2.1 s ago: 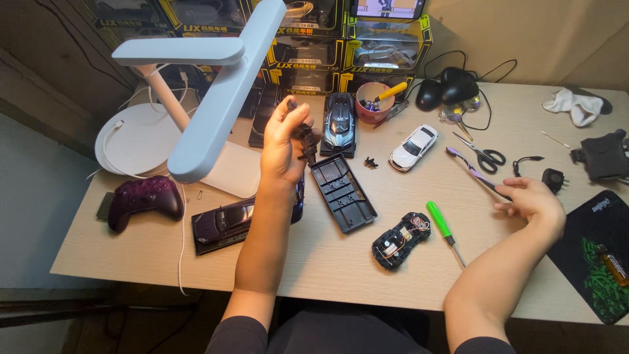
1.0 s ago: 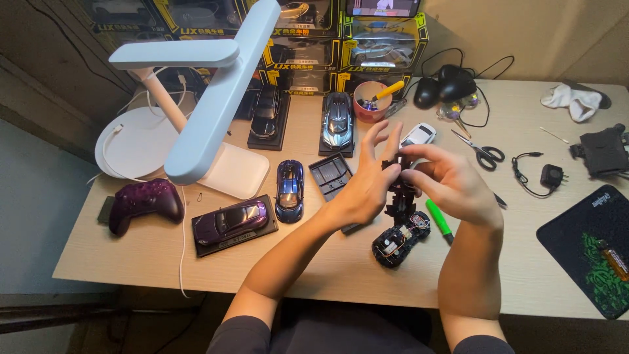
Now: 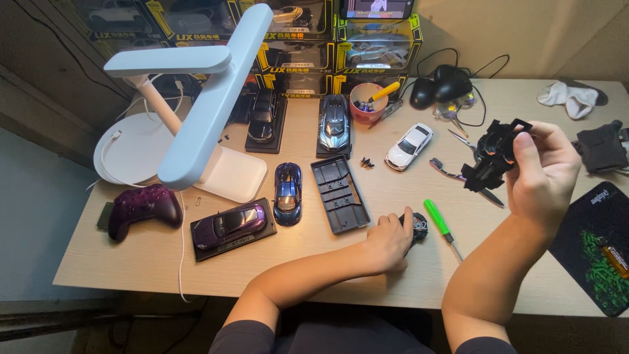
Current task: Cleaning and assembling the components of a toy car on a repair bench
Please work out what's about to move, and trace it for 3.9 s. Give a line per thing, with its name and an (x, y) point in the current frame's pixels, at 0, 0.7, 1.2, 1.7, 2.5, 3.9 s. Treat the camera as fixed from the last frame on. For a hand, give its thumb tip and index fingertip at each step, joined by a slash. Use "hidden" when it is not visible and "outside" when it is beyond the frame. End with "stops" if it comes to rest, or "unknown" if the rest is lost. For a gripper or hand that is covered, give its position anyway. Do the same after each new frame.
black toy car interior insert: (494, 156) (474, 153) (397, 149) (397, 144) (387, 151) (382, 158)
black toy car chassis with wiring: (403, 237) (389, 171) (367, 153) (371, 153) (378, 155) (380, 154)
left hand: (403, 266)/(406, 208) (400, 192)/(385, 163) (367, 120)/(364, 135) (375, 119)/(374, 128) (373, 126)/(376, 132) (372, 143)/(379, 146)
right hand: (520, 134)/(519, 130) (498, 131)/(499, 127) (412, 131)/(411, 128) (412, 127)/(412, 120) (401, 132)/(401, 128) (390, 133)/(394, 123)

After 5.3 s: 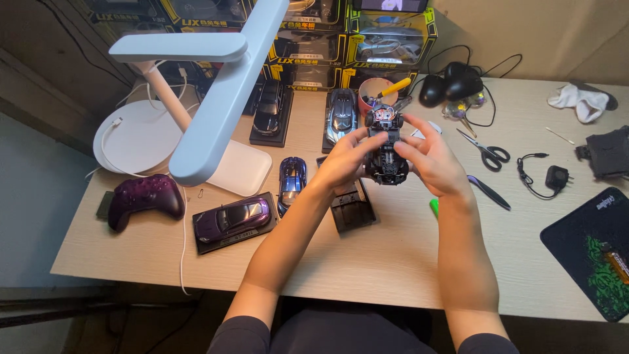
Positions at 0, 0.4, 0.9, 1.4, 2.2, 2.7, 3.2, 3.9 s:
left hand: (387, 136)/(388, 133) (395, 151)/(391, 132) (376, 132)/(385, 135) (377, 127)/(385, 129) (383, 138)/(387, 139) (391, 138)/(391, 133) (394, 142)/(393, 135) (392, 130)/(388, 130)
right hand: (397, 144)/(402, 118) (395, 152)/(409, 111) (401, 139)/(404, 115) (404, 136)/(405, 117) (398, 141)/(409, 114) (398, 143)/(406, 116) (398, 147)/(410, 113) (397, 130)/(384, 121)

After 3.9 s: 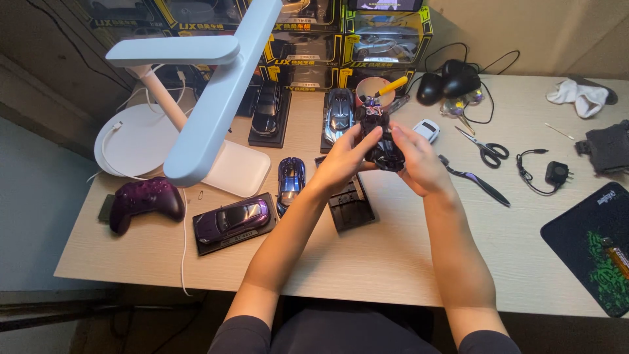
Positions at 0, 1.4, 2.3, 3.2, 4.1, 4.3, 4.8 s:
black toy car interior insert: (379, 145) (409, 116) (386, 128) (364, 144) (375, 136) (375, 136) (368, 153)
black toy car chassis with wiring: (378, 138) (411, 110) (388, 122) (364, 137) (375, 130) (375, 130) (369, 146)
blue-purple toy car body shell: (291, 185) (302, 191) (310, 136) (348, 135) (327, 132) (333, 133) (343, 116)
left hand: (387, 128)/(384, 129) (306, 178)/(298, 163) (322, 116)/(311, 98) (358, 118)/(337, 101) (312, 94)/(311, 100) (320, 96)/(322, 107) (320, 103)/(328, 99)
right hand: (392, 128)/(381, 120) (432, 116)/(399, 103) (401, 128)/(385, 114) (361, 147)/(357, 119) (390, 126)/(362, 123) (389, 125)/(362, 124) (381, 140)/(368, 121)

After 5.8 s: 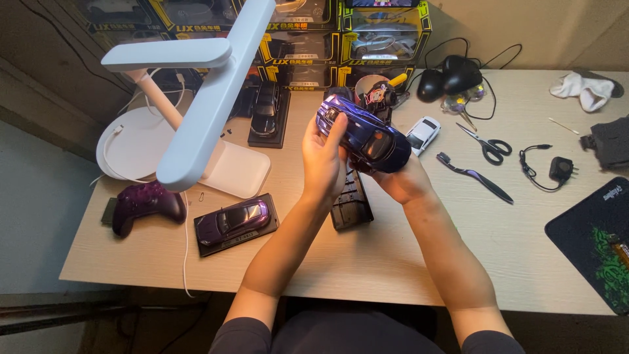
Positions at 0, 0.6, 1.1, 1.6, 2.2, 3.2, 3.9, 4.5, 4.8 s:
black toy car interior insert: hidden hidden (368, 160) (370, 155) (425, 195) (413, 206) (414, 215) stops
black toy car chassis with wiring: (378, 106) (376, 105) (372, 108) (371, 147) (423, 190) (412, 200) (414, 209) stops
blue-purple toy car body shell: (364, 133) (374, 136) (370, 135) (349, 123) (326, 118) (336, 124) (366, 147) (385, 162) (386, 164)
left hand: (343, 116)/(330, 105) (367, 137)/(330, 103) (360, 130)/(327, 107) (327, 118)/(309, 103) (302, 115)/(287, 97) (311, 118)/(295, 100) (345, 131)/(330, 111) (367, 144)/(357, 124) (371, 145)/(360, 126)
right hand: (369, 146)/(362, 128) (368, 145)/(355, 130) (382, 135)/(363, 126) (384, 129)/(362, 128) (439, 177)/(420, 182) (402, 231)/(428, 187) (373, 160)/(396, 136) (392, 153)/(384, 149) (395, 158)/(384, 159)

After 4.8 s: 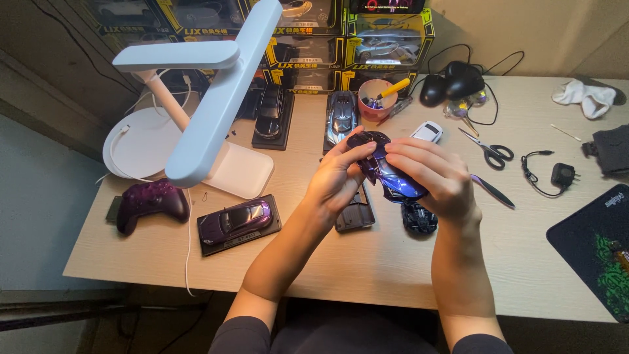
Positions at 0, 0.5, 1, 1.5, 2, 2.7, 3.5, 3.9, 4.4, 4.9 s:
blue-purple toy car body shell: (387, 166) (410, 156) (409, 154) (403, 147) (396, 147) (397, 142) (398, 142) (398, 141) (399, 142) (402, 145)
left hand: (373, 148)/(362, 129) (391, 166)/(370, 127) (396, 169)/(395, 141) (388, 159)/(388, 137) (379, 157)/(382, 134) (380, 156)/(382, 134) (378, 155)/(382, 134) (379, 155)/(382, 133) (379, 155)/(383, 134) (383, 159)/(389, 139)
right hand: (396, 161)/(385, 161) (411, 149)/(422, 149) (402, 160)/(437, 109) (404, 156)/(447, 107) (402, 146)/(440, 118) (403, 139)/(407, 140) (401, 135)/(408, 141) (398, 133)/(404, 143) (392, 135)/(405, 141) (406, 133)/(412, 152)

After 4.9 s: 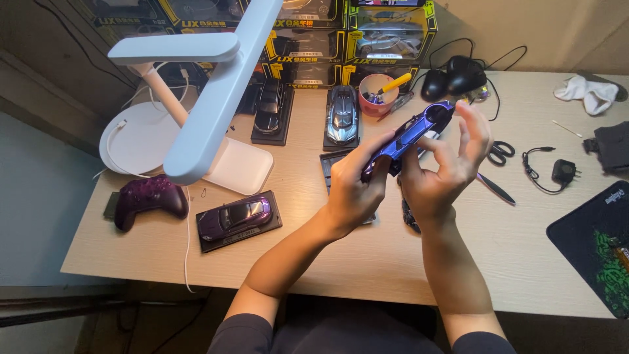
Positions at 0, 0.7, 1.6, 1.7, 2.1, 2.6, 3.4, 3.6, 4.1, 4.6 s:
left hand: (387, 154)/(394, 134) (386, 153)/(393, 132) (384, 151)/(390, 130) (383, 150)/(390, 129) (380, 150)/(388, 129) (382, 150)/(389, 128) (384, 154)/(391, 134) (382, 154)/(389, 133) (384, 155)/(392, 135) (405, 170)/(397, 135)
right hand: (410, 128)/(416, 147) (410, 124)/(418, 133) (407, 127)/(411, 135) (407, 127)/(412, 135) (409, 128)/(413, 136) (414, 126)/(422, 132) (416, 135)/(460, 108) (409, 137)/(455, 106) (416, 131)/(457, 108) (416, 134)/(464, 105)

